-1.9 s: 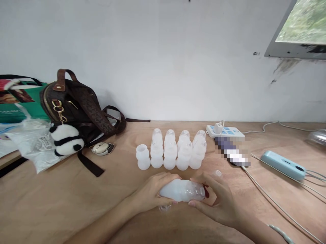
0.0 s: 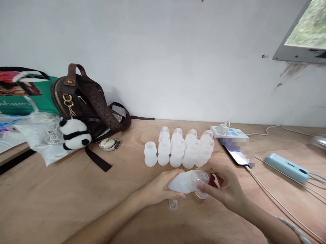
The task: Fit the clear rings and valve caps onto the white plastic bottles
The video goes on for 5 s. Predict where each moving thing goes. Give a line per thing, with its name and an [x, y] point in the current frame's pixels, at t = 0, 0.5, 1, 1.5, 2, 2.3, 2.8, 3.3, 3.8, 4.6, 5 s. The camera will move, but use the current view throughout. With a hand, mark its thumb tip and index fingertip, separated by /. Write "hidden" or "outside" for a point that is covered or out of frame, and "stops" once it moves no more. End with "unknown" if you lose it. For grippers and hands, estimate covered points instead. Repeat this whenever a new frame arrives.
white plastic bottle: [182, 183] [182, 183] [182, 184] [180, 180] [174, 182] [168, 176] [185, 186] [184, 186] [171, 199] [147, 163] [149, 153]
clear dome cap: [202, 179] [202, 179] [202, 181] [257, 153] [225, 177] [240, 177] stops
clear screw ring: [195, 180] [195, 180] [195, 182] [193, 177] [182, 178] [174, 172] [203, 181] [205, 180] [197, 182] [208, 163] [203, 170]
clear spoon valve: hidden hidden hidden [199, 175] [183, 176] [175, 169] [209, 177] [209, 177] [211, 170] [212, 162] [207, 168]
left hand: [189, 200]/[190, 177] [188, 200]/[190, 179] [189, 202]/[190, 180] [187, 197]/[188, 176] [179, 195]/[178, 178] [172, 184]/[172, 173] [184, 193]/[183, 177] [192, 201]/[186, 190] [179, 199]/[179, 204] [152, 169]/[147, 162] [153, 158]/[145, 147]
right hand: [195, 181]/[200, 182] [196, 180]/[201, 182] [196, 183]/[200, 183] [254, 157]/[258, 153] [223, 176]/[220, 168] [224, 171]/[220, 164] [197, 175]/[199, 180] [205, 177]/[196, 159] [201, 189]/[190, 183] [206, 167]/[201, 159] [200, 174]/[199, 162]

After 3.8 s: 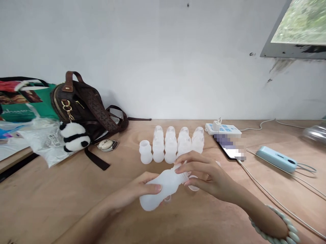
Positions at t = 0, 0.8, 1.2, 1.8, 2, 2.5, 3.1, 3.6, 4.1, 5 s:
white plastic bottle: [160, 189] [142, 161] [144, 152] stops
clear dome cap: [158, 140] [158, 140] [158, 140] [158, 140] [158, 140] [158, 140] [158, 140] [158, 140] [158, 140] [164, 137]
clear screw ring: [181, 173] [195, 157] [191, 164] [187, 168] [185, 170] [186, 171] [198, 174] [214, 162] [197, 178] [197, 178]
clear spoon valve: [198, 164] [201, 156] [197, 162] [193, 168] [192, 170] [194, 171] [207, 169] [159, 183] [156, 186] [153, 190]
left hand: [166, 188]/[169, 195] [147, 166]/[142, 160] [148, 156]/[141, 146] [190, 165]/[193, 174] [194, 168]/[194, 171] [196, 172]/[194, 173] [199, 174]/[198, 182] [159, 180]/[156, 188] [151, 182]/[149, 191] [152, 184]/[157, 191]
right hand: [186, 179]/[177, 174] [195, 162]/[191, 154] [190, 168]/[189, 158] [191, 174]/[190, 166] [191, 177]/[188, 170] [189, 180]/[193, 171] [203, 184]/[220, 167] [219, 163]/[218, 157] [203, 175]/[191, 178] [157, 149]/[160, 141]

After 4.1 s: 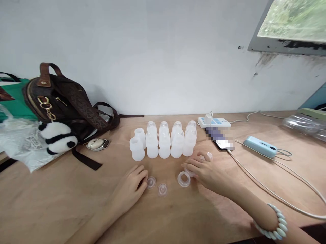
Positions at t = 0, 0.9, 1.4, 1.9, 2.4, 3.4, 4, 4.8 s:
white plastic bottle: [152, 146] [149, 150] [171, 163] [168, 176] [116, 177] [166, 169] [164, 166] [166, 163]
clear dome cap: [151, 135] [156, 132] [194, 148] [201, 161] [246, 136] [206, 152] stops
clear screw ring: hidden hidden [188, 153] [192, 165] [139, 161] [183, 159] [180, 159] [180, 157]
clear spoon valve: [151, 182] [149, 185] [152, 192] stops
clear spoon valve: hidden hidden hidden hidden [147, 156] [189, 156] [185, 158] [187, 155]
left hand: [146, 178]/[144, 187] [147, 180]/[153, 186] [156, 174]/[152, 155] [171, 186]/[166, 174] [116, 174]/[115, 180] [167, 175]/[165, 161] [163, 172]/[161, 161] [165, 172]/[167, 154]
right hand: [196, 167]/[185, 171] [150, 145]/[153, 136] [195, 147]/[196, 145] [189, 161]/[192, 165] [228, 135]/[233, 133] [177, 156]/[180, 161] [182, 157]/[178, 146] [180, 163]/[181, 151]

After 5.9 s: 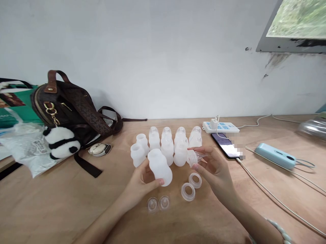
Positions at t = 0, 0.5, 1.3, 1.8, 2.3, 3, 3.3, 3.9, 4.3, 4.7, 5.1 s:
white plastic bottle: [160, 169] [158, 171] [153, 155] stops
clear screw ring: [192, 158] [191, 160] [189, 161] [184, 167] [171, 184] [167, 191] [168, 194] [170, 198] [179, 192] [195, 157] [201, 157]
clear spoon valve: [199, 157] [198, 159] [197, 160] [192, 166] [179, 187] [175, 192] [178, 194] [175, 198] [164, 188] [159, 180] [156, 186]
left hand: [166, 177]/[163, 158] [155, 180]/[159, 177] [152, 178]/[160, 173] [155, 175]/[162, 171] [175, 182]/[178, 190] [178, 194]/[175, 202] [178, 195]/[179, 201] [176, 196]/[177, 201] [172, 190]/[170, 198] [160, 176]/[160, 183] [153, 179]/[162, 181]
right hand: [193, 163]/[195, 152] [191, 165]/[193, 154] [189, 166]/[192, 155] [184, 172]/[189, 164] [174, 193]/[171, 185] [175, 198]/[172, 196] [172, 205]/[170, 186] [174, 209]/[169, 189] [181, 203]/[180, 182] [196, 163]/[196, 151] [201, 161]/[200, 150]

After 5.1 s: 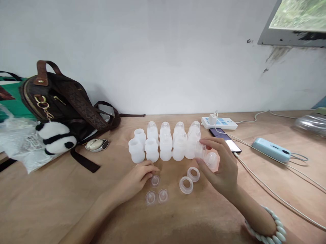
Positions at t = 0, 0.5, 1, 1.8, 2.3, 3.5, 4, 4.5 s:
white plastic bottle: [152, 133] [152, 133] [152, 133] [153, 131] [157, 168] [154, 171] [156, 171] [160, 176]
clear dome cap: [152, 126] [152, 126] [152, 126] [156, 117] [186, 153] [231, 137] [211, 157] [211, 157]
clear screw ring: [200, 151] [205, 172] [205, 181] stops
clear screw ring with spoon valve: hidden hidden hidden hidden [179, 158] [175, 161] [177, 162] [179, 166]
left hand: [151, 173]/[161, 176] [149, 177]/[163, 178] [150, 175]/[163, 176] [140, 164]/[152, 165] [157, 179]/[146, 158] [152, 174]/[149, 163] [156, 176]/[151, 163] [162, 181]/[159, 168]
right hand: [199, 155]/[199, 144] [209, 177]/[203, 164] [207, 181]/[202, 176] [150, 120]/[154, 116] [185, 149]/[182, 149] [224, 140]/[226, 134] [220, 142]/[214, 137] [176, 164]/[177, 165]

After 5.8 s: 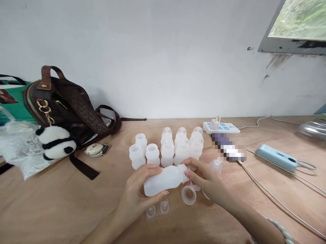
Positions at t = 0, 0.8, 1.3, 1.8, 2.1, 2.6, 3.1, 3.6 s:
white plastic bottle: [153, 155] [153, 155] [153, 155] [153, 155] [153, 155] [155, 145] [154, 141] [154, 141]
white plastic bottle: [163, 180] [161, 177] [150, 169] [153, 171] [150, 168] [152, 162] [154, 157] [154, 157]
clear screw ring with spoon valve: [183, 174] [184, 170] [195, 160] [192, 162] [190, 164] [189, 167] [187, 167] [176, 182]
left hand: [164, 187]/[161, 173] [163, 186]/[157, 172] [144, 169]/[150, 165] [159, 177]/[157, 166] [152, 174]/[144, 177] [152, 168]/[148, 186] [156, 168]/[160, 175] [167, 185]/[173, 188]
right hand: [182, 170]/[179, 168] [182, 177]/[178, 162] [195, 167]/[196, 154] [190, 168]/[190, 157] [188, 170]/[187, 160] [187, 173]/[186, 161] [186, 175]/[187, 160] [182, 189]/[179, 184]

